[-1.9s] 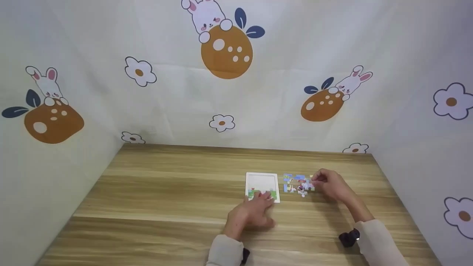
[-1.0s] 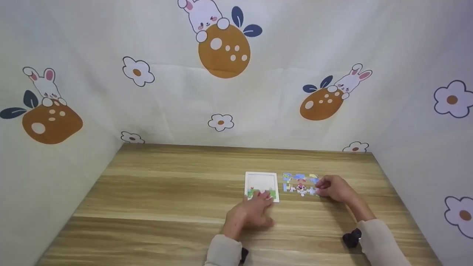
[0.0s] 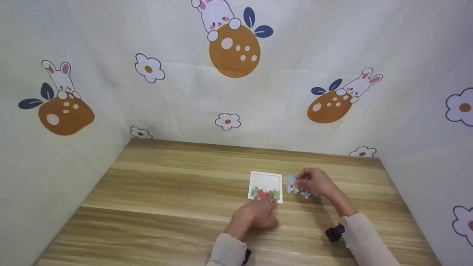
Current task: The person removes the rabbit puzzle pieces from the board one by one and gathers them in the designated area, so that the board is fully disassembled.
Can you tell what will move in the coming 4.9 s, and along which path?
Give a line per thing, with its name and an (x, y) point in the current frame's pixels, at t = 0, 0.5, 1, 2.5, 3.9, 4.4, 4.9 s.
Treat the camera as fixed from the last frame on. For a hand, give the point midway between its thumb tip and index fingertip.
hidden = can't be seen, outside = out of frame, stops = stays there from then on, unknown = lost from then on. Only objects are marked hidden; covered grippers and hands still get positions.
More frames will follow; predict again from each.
green corner puzzle piece: (254, 192) (254, 192) (254, 192) (260, 186) (292, 201) stops
right hand: (294, 183) (272, 182) (257, 184) (260, 182) (291, 199) (290, 201) (287, 192)

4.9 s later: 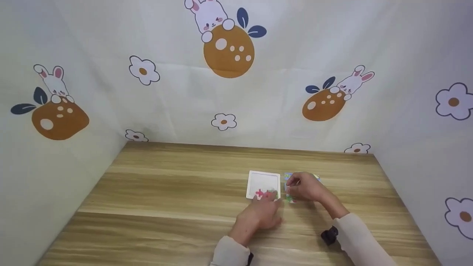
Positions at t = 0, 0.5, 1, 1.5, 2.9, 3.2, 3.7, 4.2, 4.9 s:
red puzzle piece: (262, 193) (262, 193) (262, 193) (262, 194) (284, 184) (294, 191) (301, 199) stops
left hand: (278, 211) (280, 219) stops
right hand: (284, 190) (275, 185) (264, 189) (263, 194) (285, 183) (297, 191) (303, 198) (303, 203) (291, 192)

